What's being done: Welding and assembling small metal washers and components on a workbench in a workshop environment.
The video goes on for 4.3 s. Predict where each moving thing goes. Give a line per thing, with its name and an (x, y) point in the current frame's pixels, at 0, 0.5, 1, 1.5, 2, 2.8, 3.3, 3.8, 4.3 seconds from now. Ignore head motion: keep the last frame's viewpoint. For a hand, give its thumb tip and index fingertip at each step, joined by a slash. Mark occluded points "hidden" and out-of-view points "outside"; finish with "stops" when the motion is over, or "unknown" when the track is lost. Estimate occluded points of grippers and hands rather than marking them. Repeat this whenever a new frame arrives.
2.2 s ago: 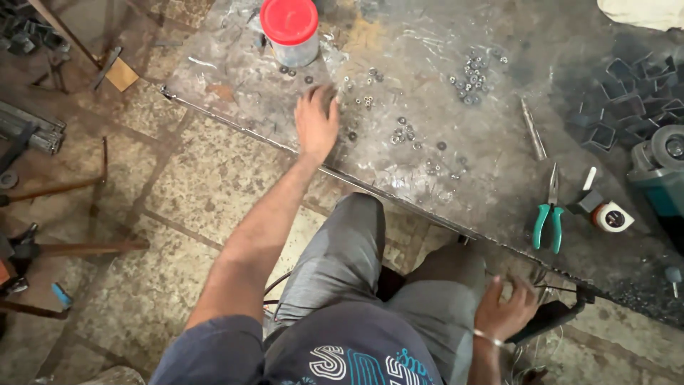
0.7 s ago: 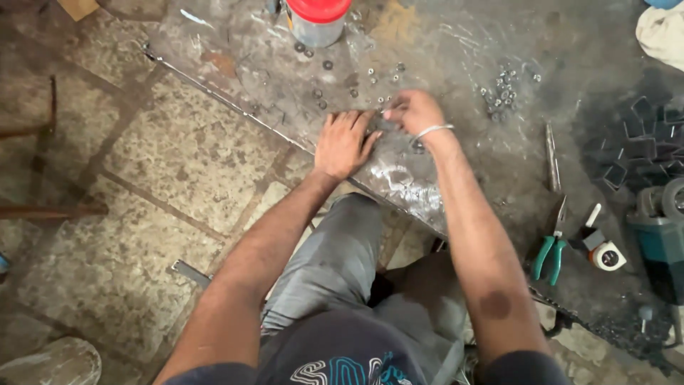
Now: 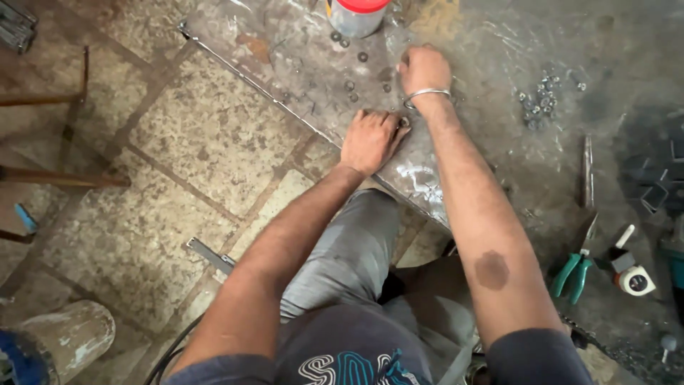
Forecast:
small metal washer piece: (404, 122) (406, 127) (504, 200) (516, 192) (516, 196) (512, 202) stops
small silver nut: hidden hidden hidden hidden hidden hidden hidden (462, 288) (477, 266)
left hand: (407, 129)/(396, 119) (408, 134)/(402, 123) (500, 209)/(506, 192) (517, 201)/(513, 186) (516, 204)/(513, 189) (514, 210)/(510, 194) (514, 216)/(508, 195) (510, 213)/(510, 191) (510, 212)/(511, 195)
right hand: (398, 61)/(406, 54) (462, 212)/(456, 214) (471, 314)/(468, 305) (488, 292)/(491, 272) (482, 263)/(480, 251) (478, 265)/(482, 253) (449, 300)/(444, 292) (464, 287)/(464, 279) (482, 268)/(481, 262)

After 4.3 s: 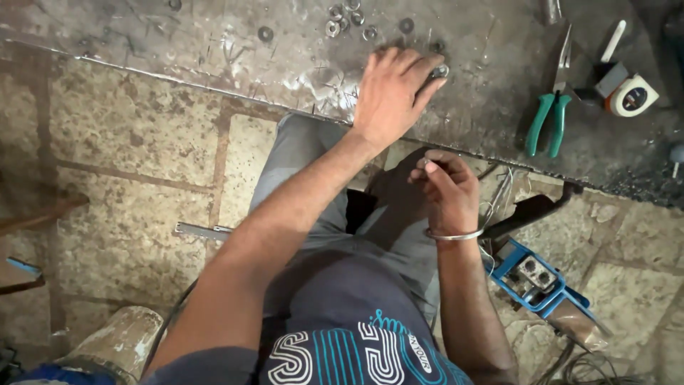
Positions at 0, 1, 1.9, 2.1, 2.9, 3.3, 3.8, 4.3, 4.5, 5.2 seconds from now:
small silver nut: (425, 163) (431, 150) (439, 76) stops
right hand: (431, 164)/(429, 155) (437, 154)/(436, 144) (440, 78)/(451, 72) (440, 76)/(450, 71) (442, 78)/(445, 68) (453, 73)/(460, 66) (458, 77)/(450, 98) (441, 76)/(454, 77) (438, 77)/(460, 77) (460, 89)/(460, 81)

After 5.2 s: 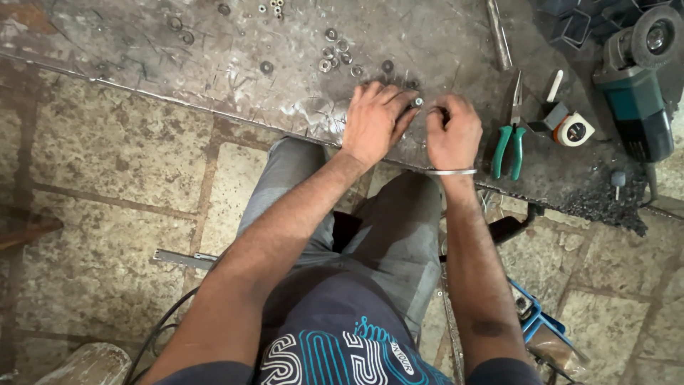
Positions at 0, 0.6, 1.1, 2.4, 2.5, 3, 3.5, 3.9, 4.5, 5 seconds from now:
black MIG welding torch: (506, 229) (506, 229) (506, 229) (506, 229) (506, 229) (506, 229) (506, 229) (507, 225) (509, 297) (482, 232)
left hand: (414, 110)/(413, 92) (414, 111)/(413, 91) (414, 108)/(413, 89) (415, 110)/(411, 89) (413, 110)/(411, 90) (414, 110)/(412, 92) (424, 118)/(421, 94) (415, 173)/(417, 148) (386, 202)/(381, 183) (409, 213)/(400, 185)
right hand: (436, 111)/(436, 104) (437, 108)/(438, 99) (441, 110)/(437, 102) (419, 101)/(423, 96) (419, 99)/(424, 94) (418, 104)/(432, 99) (447, 208)/(466, 201) (478, 235)/(490, 234) (498, 301)/(484, 294) (481, 254)/(481, 242)

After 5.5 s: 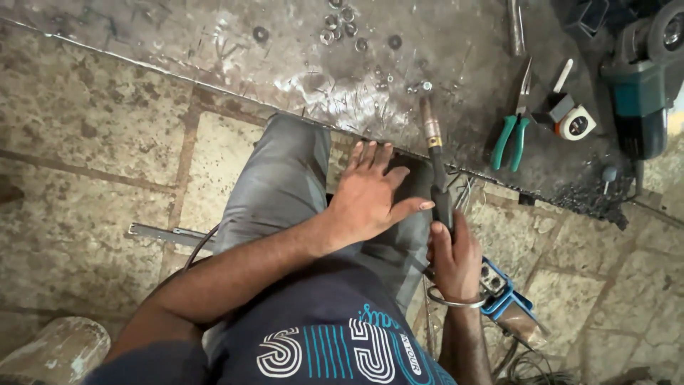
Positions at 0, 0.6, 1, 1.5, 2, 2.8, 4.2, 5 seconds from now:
green-handled needle-nose pliers: (518, 115) (518, 115) (518, 115) (518, 115) (518, 115) (518, 115) (518, 115) (432, 140)
black MIG welding torch: (440, 198) (440, 192) (440, 191) (440, 189) (441, 191) (443, 191) (396, 204) (386, 206)
small metal washer piece: (426, 87) (426, 87) (426, 87) (426, 87) (426, 87) (426, 87) (426, 87) (435, 73)
left hand: (425, 209)/(403, 168) (427, 203)/(403, 170) (426, 201)/(403, 169) (427, 200)/(402, 171) (426, 199)/(399, 175) (426, 200)/(401, 171) (389, 203)/(375, 211) (384, 217)/(373, 220)
right hand: (437, 223)/(444, 211) (437, 217)/(441, 208) (436, 215)/(442, 205) (437, 215)/(439, 200) (435, 214)/(439, 209) (435, 216)/(438, 207) (508, 136)/(536, 139) (412, 155)/(405, 148)

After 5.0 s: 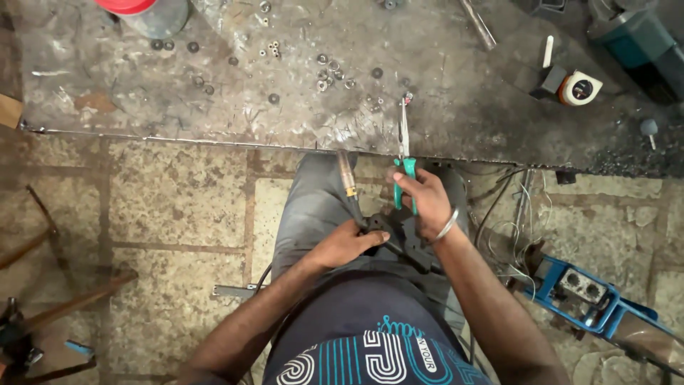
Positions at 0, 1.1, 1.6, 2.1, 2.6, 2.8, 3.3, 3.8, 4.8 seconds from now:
green-handled needle-nose pliers: (405, 158) (477, 136) (466, 124) (399, 116) stops
black MIG welding torch: (377, 227) (380, 224) (374, 218) (226, 214) (250, 190) (236, 176) (224, 170) stops
left hand: (384, 237)/(381, 243) (384, 238)/(377, 241) (388, 231)/(374, 235) (404, 217)/(395, 218) (405, 205)/(384, 176) (406, 203)/(385, 176) (404, 200)/(384, 178) stops
right hand: (398, 175)/(393, 171) (472, 156)/(472, 152) (457, 138)/(478, 136) (399, 234)/(420, 203) (429, 214)/(429, 218) (427, 214)/(426, 216) (421, 209)/(420, 210) (421, 209)/(421, 213) (417, 206)/(419, 202)

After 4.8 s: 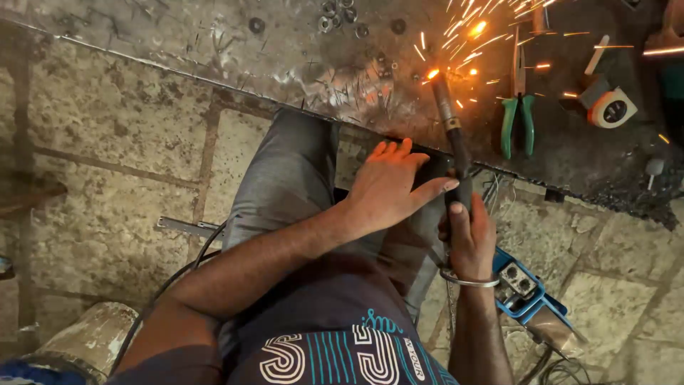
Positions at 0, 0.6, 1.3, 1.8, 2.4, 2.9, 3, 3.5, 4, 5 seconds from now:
green-handled needle-nose pliers: (518, 96) (518, 96) (518, 96) (518, 96) (518, 96) (518, 96) (518, 96) (606, 161) (485, 174) (583, 190)
black MIG welding torch: (460, 181) (560, 267) (656, 285) (627, 277) (641, 292) (578, 277) stops
left hand: (450, 189)/(421, 158) (446, 195)/(429, 165) (429, 190)/(415, 166) (423, 184)/(407, 158) (403, 166)/(402, 147) (344, 43)/(333, 20) (343, 25)/outside (347, 27)/outside (343, 29)/outside (342, 33)/outside
right hand: (457, 200)/(452, 192) (510, 253)/(498, 244) (499, 225)/(497, 215) (504, 234)/(496, 232) (540, 253)/(516, 252) (563, 237)/(577, 237) (570, 210)/(590, 207) (537, 150)/(538, 161) (434, 176)/(425, 170) (504, 188)/(494, 183)

